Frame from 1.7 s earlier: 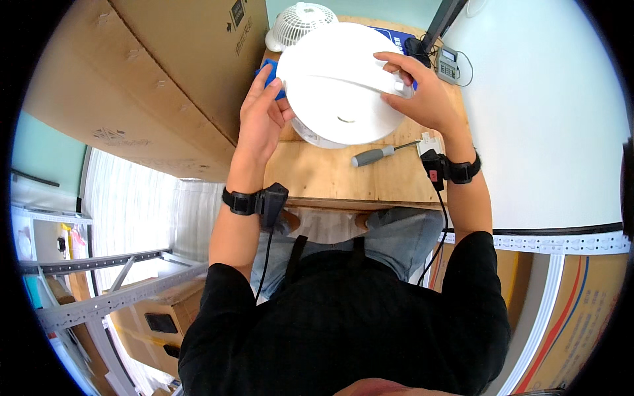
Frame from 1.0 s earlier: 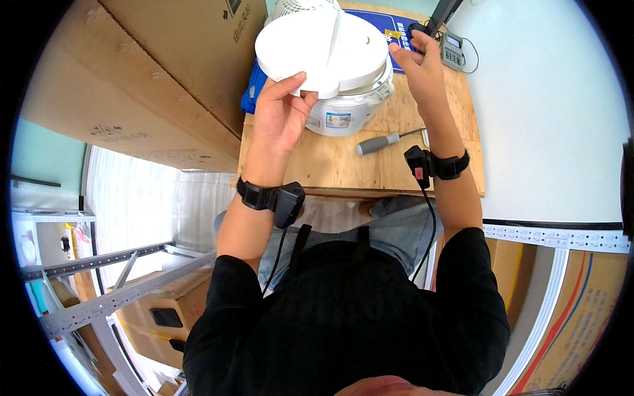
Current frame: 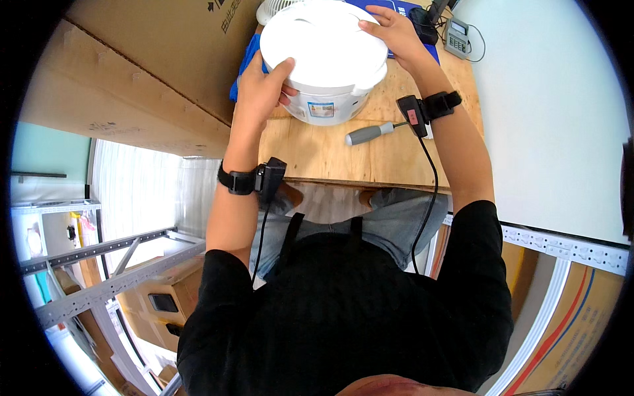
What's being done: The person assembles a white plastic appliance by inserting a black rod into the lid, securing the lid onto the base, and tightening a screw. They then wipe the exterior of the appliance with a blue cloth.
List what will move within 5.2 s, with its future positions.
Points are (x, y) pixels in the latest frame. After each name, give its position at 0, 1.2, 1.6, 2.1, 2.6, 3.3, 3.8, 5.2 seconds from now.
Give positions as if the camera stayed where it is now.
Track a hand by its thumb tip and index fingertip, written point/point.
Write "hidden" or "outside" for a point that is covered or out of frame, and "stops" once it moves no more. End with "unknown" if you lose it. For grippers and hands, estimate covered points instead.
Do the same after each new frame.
white round rice cooker lid: (324, 44) (324, 48) (334, 45) (333, 45) (331, 53) (333, 58) (332, 54) (327, 59)
left hand: (294, 59)/(281, 53) (299, 59)/(277, 49) (298, 46)/(288, 34) (287, 33)/(291, 28) (287, 33)/(283, 23) (291, 34)/(287, 24) (316, 36)/(310, 13) (345, 53)/(330, 28)
right hand: (355, 24)/(365, 9) (360, 20)/(355, 11) (377, 28)/(379, 15) (371, 31)/(389, 21) (359, 28)/(365, 15) (357, 19)/(353, 13) (357, 19)/(352, 11) (355, 47)/(371, 37)

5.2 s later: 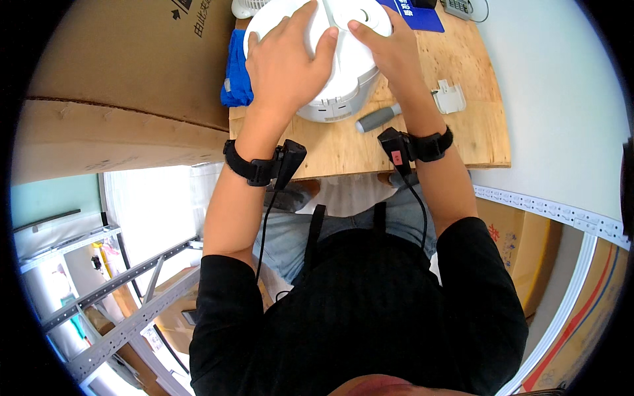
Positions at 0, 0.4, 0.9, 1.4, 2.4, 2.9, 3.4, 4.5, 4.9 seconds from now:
white rice cooker base: (331, 102) (332, 106) (316, 108) (309, 102) (320, 96) (320, 99) (314, 96) (309, 97) (336, 99)
left hand: (338, 32)/(313, 6) (329, 33)/(310, 8) (272, 48)/(253, 25) (275, 28)/(261, 13) (292, 17)/(269, 6) (290, 18)/(268, 4) (292, 18)/(271, 6) (275, 22)/(260, 8) (293, 49)/(291, 30)
right hand: (348, 23)/(364, 8) (348, 23)/(362, 9) (350, 32)/(384, 11) (355, 34)/(386, 17) outside (337, 3)/outside (349, 2)/outside outside outside

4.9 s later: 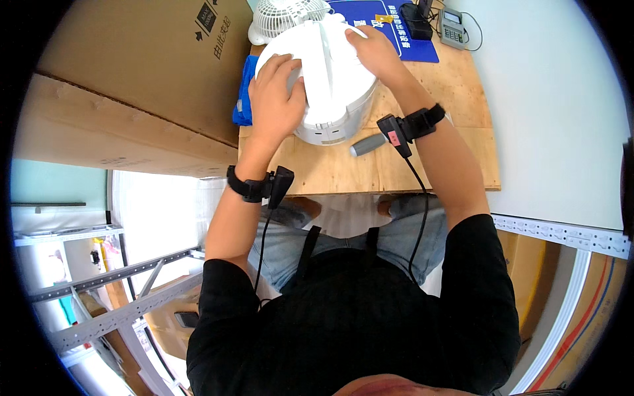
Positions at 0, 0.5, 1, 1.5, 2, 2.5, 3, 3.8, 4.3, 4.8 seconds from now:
white rice cooker base: (329, 124) (352, 120) (359, 118) (313, 117) stops
small white plastic hinge cover: (442, 124) (442, 124) (442, 124) (442, 124) (452, 120) (394, 95) (342, 147) (335, 138) (332, 130) (333, 120)
left hand: (299, 79)/(298, 62) (324, 74)/(316, 44) (330, 78)/(321, 48) (333, 70)/(320, 44) (334, 72)/(321, 47) (366, 127)/(351, 83) (336, 149)/(342, 139) (316, 141)/(318, 133) (317, 133)/(314, 124) (322, 126)/(311, 119)
right hand: (347, 31)/(354, 31) (349, 31)/(351, 32) (349, 32)/(352, 35) (447, 114)/(458, 106) (454, 117)/(459, 107) (404, 111)/(410, 94) (367, 146)/(375, 118) (357, 142)/(357, 134) (355, 131)/(355, 120) (352, 122)/(361, 104)

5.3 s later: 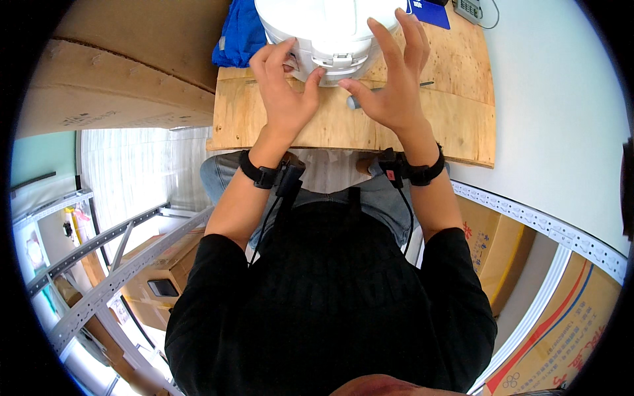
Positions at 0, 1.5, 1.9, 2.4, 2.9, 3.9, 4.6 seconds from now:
white rice cooker base: (332, 57) (329, 59) (331, 63) (327, 64) (326, 61) (324, 44) (324, 44)
gray-handled screwdriver: (376, 94) (376, 94) (376, 94) (376, 94) (376, 94) (380, 89) (440, 92)
left hand: (319, 68)/(294, 42) (320, 71)/(322, 29) (326, 73)/(322, 28) (326, 72)/(315, 26) (326, 69)/(317, 24) (379, 76)/(379, 70) (400, 48)/(390, 36)
right hand: (342, 76)/(368, 26) (349, 71)/(353, 21) (351, 68)/(353, 22) (347, 68)/(351, 23) (348, 67)/(354, 22) (363, 84)/(377, 85) (434, 110)/(435, 93)

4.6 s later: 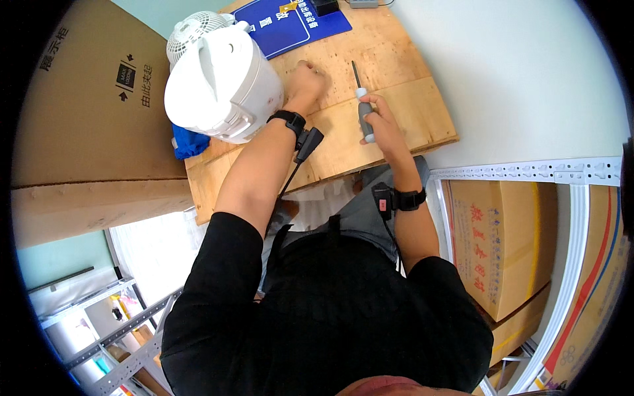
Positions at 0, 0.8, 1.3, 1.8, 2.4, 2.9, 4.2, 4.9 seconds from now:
white round rice cooker lid: (209, 79) (209, 79) (209, 79) (209, 79) (209, 79) (209, 79) (217, 64) (222, 64)
white rice cooker base: (248, 105) (248, 105) (248, 105) (248, 105) (248, 105) (248, 105) (265, 96) (266, 98)
gray-handled screwdriver: (362, 96) (332, 140) (294, 162) (288, 166) (285, 177) (278, 177) (335, 85) (345, 72)
small dark screw: hidden (277, 127) (254, 141) (249, 145) (245, 124) (247, 119) (272, 72) (280, 63)
left hand: (320, 72)/(309, 66) (271, 123)/(278, 125) (246, 139)/(253, 141) (241, 140)/(250, 142) (238, 124)/(251, 119) (240, 120)/(251, 121) (262, 83)/(228, 62) (268, 75)/(233, 43)
right hand: (365, 116)/(362, 98) (350, 156)/(343, 137) (316, 173)/(305, 158) (311, 176)/(300, 160) (301, 199)/(290, 167) (292, 198)/(284, 167) (369, 93)/(380, 77) (396, 67)/(391, 61)

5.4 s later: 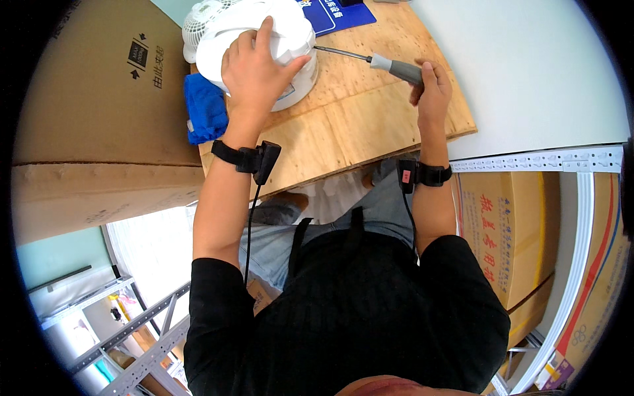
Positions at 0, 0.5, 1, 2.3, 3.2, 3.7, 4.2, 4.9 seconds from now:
gray-handled screwdriver: (381, 62) (381, 61) (379, 58) (377, 60) (380, 57) (381, 58) (380, 56) (402, 64)
right hand: (425, 63)/(417, 61) (424, 62)/(419, 55) (428, 60)/(420, 48) (418, 56)/(417, 48) (420, 55)/(419, 49) (416, 57)/(421, 48) (414, 57)/(418, 50) (426, 74)/(426, 54)

